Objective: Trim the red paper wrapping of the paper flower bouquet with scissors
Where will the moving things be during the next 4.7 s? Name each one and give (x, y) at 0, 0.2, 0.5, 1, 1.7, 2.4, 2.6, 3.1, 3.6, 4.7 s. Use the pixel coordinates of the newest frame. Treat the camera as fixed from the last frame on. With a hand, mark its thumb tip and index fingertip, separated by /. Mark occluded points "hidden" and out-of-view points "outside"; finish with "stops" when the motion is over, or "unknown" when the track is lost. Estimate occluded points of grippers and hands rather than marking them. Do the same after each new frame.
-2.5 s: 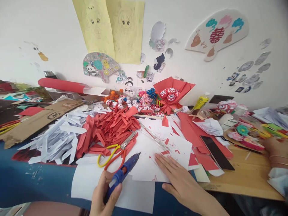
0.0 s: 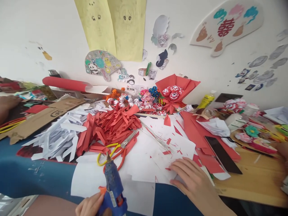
blue hot glue gun: hidden (136, 176) (144, 158) (142, 159) (145, 159) (145, 160) (145, 160) (146, 154) (146, 147) (146, 147)
white paper sheet with red scraps: (163, 150) (163, 150) (163, 150) (163, 150) (163, 150) (166, 147) (166, 147) (166, 144) (168, 142) (168, 138)
right hand: (171, 179)/(170, 169) (169, 178)/(166, 170) (172, 176)/(168, 169) (172, 178)/(169, 171) (169, 165)/(171, 168) (172, 177)/(171, 169) (177, 172)/(172, 169) (179, 168)/(176, 168) (181, 163)/(179, 166) (182, 157)/(181, 159)

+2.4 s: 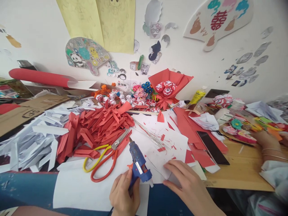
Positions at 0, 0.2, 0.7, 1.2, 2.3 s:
blue hot glue gun: (138, 162) (139, 162) (140, 155) (139, 147) (139, 147)
white paper sheet with red scraps: (161, 147) (161, 147) (161, 144) (163, 142) (163, 137)
left hand: (133, 176)/(131, 171) (134, 176)/(132, 172) (136, 169)/(131, 159) (139, 157)/(135, 151) (138, 157)/(135, 151)
right hand: (167, 178)/(166, 168) (171, 172)/(167, 169) (174, 167)/(170, 167) (175, 162)/(174, 166) (176, 155)/(175, 157)

